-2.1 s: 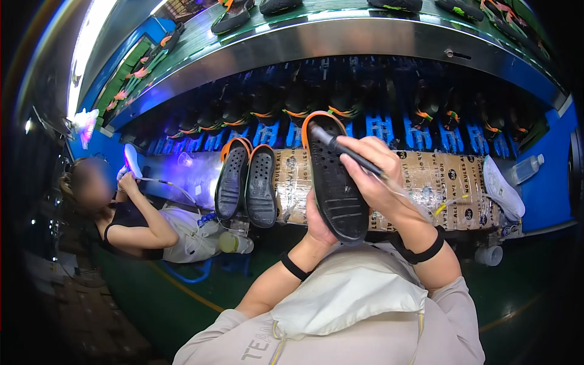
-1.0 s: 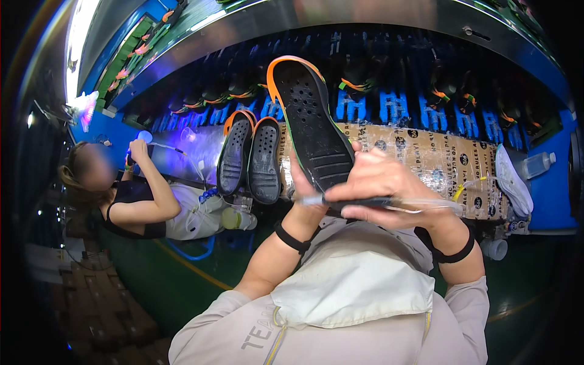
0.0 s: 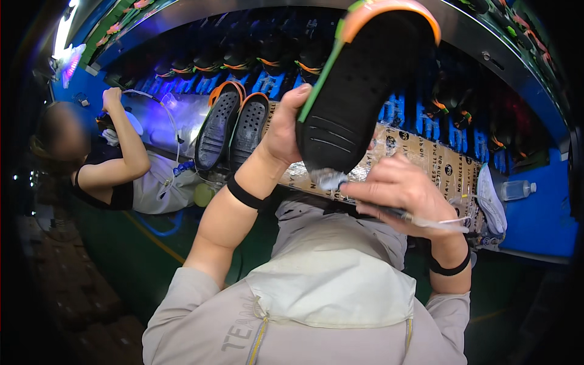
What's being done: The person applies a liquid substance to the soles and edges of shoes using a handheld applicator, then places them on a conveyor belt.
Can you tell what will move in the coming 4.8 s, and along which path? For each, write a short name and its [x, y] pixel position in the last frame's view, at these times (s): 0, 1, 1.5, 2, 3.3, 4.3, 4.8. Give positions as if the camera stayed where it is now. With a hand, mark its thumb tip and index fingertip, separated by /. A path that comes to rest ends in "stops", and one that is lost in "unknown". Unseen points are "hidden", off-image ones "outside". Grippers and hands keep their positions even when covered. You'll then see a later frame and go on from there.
black brush applicator with tube: [365, 195] [393, 178] [408, 150] [364, 194] [398, 160] [398, 170] [396, 165]
black sole with orange rim: [360, 87] [375, 136] [359, 159] [337, 146] outside outside outside
left hand: [297, 78]/[358, 93] [350, 98]/[365, 125] [325, 140]/[360, 154] [305, 137]/[343, 141] outside [148, 1]/outside [150, 3]/outside
right hand: [360, 211]/[349, 192] [389, 189]/[381, 169] [400, 154]/[397, 143] [356, 203]/[350, 185] [395, 163]/[397, 152] [395, 173]/[398, 164] [394, 168]/[393, 159]

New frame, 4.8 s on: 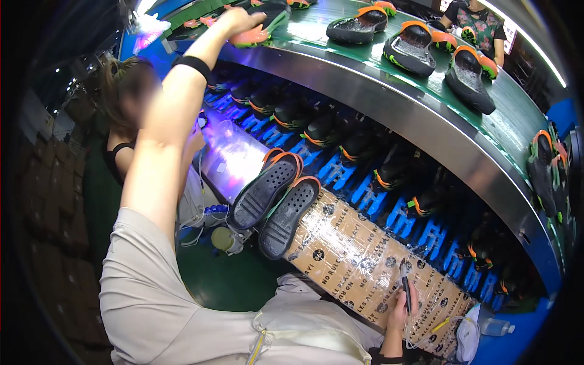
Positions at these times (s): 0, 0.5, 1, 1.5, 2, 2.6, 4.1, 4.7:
black brush applicator with tube: [406, 290] [413, 287] [400, 280] [390, 266] [369, 281] [381, 278] [365, 302] [372, 306]
black sole with orange rim: [262, 25] [283, 136] [356, 261] [356, 274] [355, 267] [355, 267] [348, 206] [416, 240]
left hand: [254, 25]/[251, 17] [282, 126]/[303, 125] [332, 230]/[371, 239] [336, 241]/[374, 252] [336, 238]/[373, 247] [337, 236]/[372, 248] [302, 170]/[385, 206] [425, 199]/[431, 225]
right hand: [403, 294]/[406, 284] [408, 284]/[412, 277] [392, 279]/[394, 266] [378, 261]/[382, 251] [359, 280]/[363, 268] [372, 281]/[374, 263] [351, 307]/[356, 293] [364, 303]/[361, 288]

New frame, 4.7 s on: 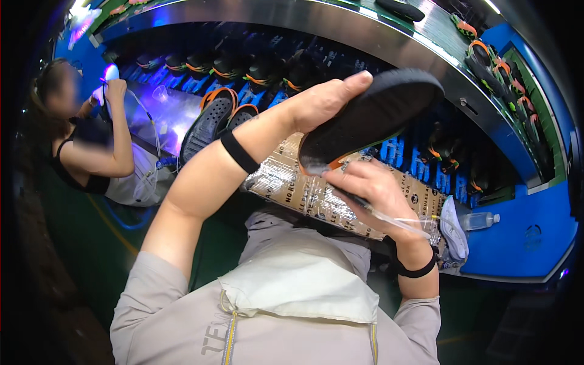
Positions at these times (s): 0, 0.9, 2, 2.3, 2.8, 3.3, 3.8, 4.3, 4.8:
black brush applicator with tube: [351, 193] [370, 181] [328, 199] [353, 150] [331, 164] [340, 163] [323, 204] [332, 221] [346, 202]
black sole with orange rim: [370, 119] [312, 111] [312, 164] [318, 169] [314, 168] [312, 158] [301, 135] [298, 119] [339, 114]
left hand: [364, 72]/[379, 107] [280, 84]/[320, 89] [291, 166]/[321, 165] [292, 168]/[325, 166] [286, 163]/[324, 161] [279, 155]/[318, 153] [265, 141]/[314, 136] [261, 121]/[319, 117] [302, 106]/[348, 120]
right hand: [341, 194]/[333, 175] [363, 184]/[360, 169] [319, 196]/[318, 187] [341, 152]/[345, 140] [323, 164]/[325, 148] [324, 172]/[326, 156] [315, 204]/[310, 188] [322, 227]/[312, 208] [336, 220]/[328, 202]

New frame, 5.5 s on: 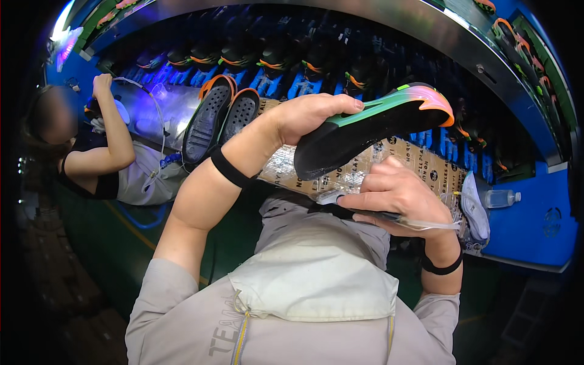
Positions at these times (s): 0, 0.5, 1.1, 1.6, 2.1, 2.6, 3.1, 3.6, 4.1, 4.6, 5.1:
black brush applicator with tube: [365, 211] [362, 207] [398, 180] [376, 157] [408, 151] [378, 163] [376, 163] [372, 163] [370, 161] stops
black sole with orange rim: [374, 128] [366, 135] [347, 140] [337, 151] outside outside outside outside stops
black sole with orange rim: [239, 117] [239, 117] [239, 117] [239, 117] [239, 117] [239, 117] [239, 117] [239, 117] [233, 130] outside outside
left hand: [355, 101]/[369, 117] [354, 109]/[365, 126] [331, 112]/[345, 123] [306, 132]/[338, 143] outside outside outside [262, 187]/[260, 201] [233, 165]/[245, 164] [119, 54]/[144, 39] outside
right hand: [359, 210]/[346, 193] [354, 211]/[341, 194] [394, 192]/[382, 175] [366, 164]/[362, 147] [409, 158]/[409, 142] [373, 166]/[374, 154] [372, 165]/[371, 153] [369, 166]/[369, 153] [368, 163]/[367, 150] stops

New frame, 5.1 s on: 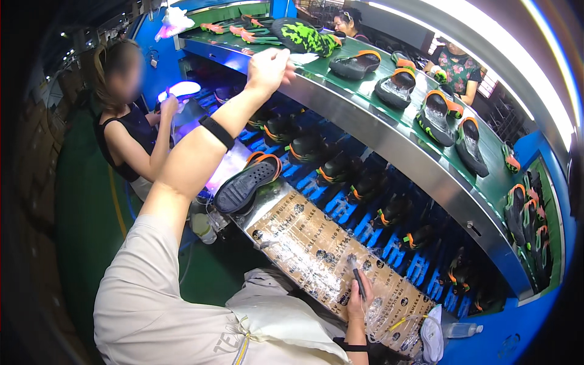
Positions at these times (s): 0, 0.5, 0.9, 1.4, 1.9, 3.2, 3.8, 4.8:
black brush applicator with tube: [358, 280] [358, 282] [358, 283] [359, 284] [358, 282] [359, 276] [360, 256] [343, 244]
black sole with orange rim: [306, 38] [305, 39] [311, 53] [311, 53] [311, 53] [311, 53] [311, 53] hidden
black sole with orange rim: hidden hidden hidden hidden [268, 36] [276, 134] [322, 239] [321, 256]
left hand: [288, 50]/[290, 57] [278, 41]/[273, 31] [292, 39]/[280, 40] [292, 30]/[288, 33] [253, 42]/[264, 30] [270, 130]/[287, 133] [301, 214]/[331, 222] [306, 227]/[337, 237]
right hand: [355, 282]/[360, 272] [353, 284]/[358, 275] [355, 285]/[359, 276] [355, 287]/[360, 279] [355, 285]/[359, 275] [357, 277]/[361, 268] [354, 255]/[358, 245] [335, 241]/[340, 230]

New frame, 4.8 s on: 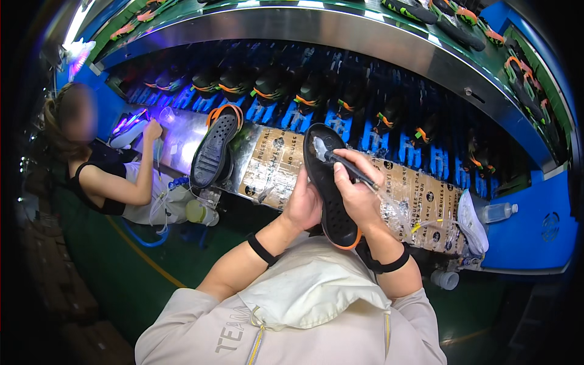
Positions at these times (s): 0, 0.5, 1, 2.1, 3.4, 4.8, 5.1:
black brush applicator with tube: [347, 166] [361, 156] [335, 187] [326, 219] [342, 183] [327, 187] [347, 161]
black sole with orange rim: [330, 186] [332, 182] [316, 176] [262, 117] [365, 136] [317, 172] [320, 176]
left hand: [301, 163]/[338, 159] [297, 158]/[335, 151] [283, 151]/[324, 148] [214, 107]/[288, 91] [393, 100]/[366, 127] [295, 177]/[326, 173] [295, 174]/[330, 170]
right hand: [337, 166]/[338, 152] [349, 166]/[349, 149] [330, 189]/[323, 175] [320, 221]/[311, 200] [337, 191]/[322, 173] [318, 186]/[319, 173] [334, 162]/[335, 150]

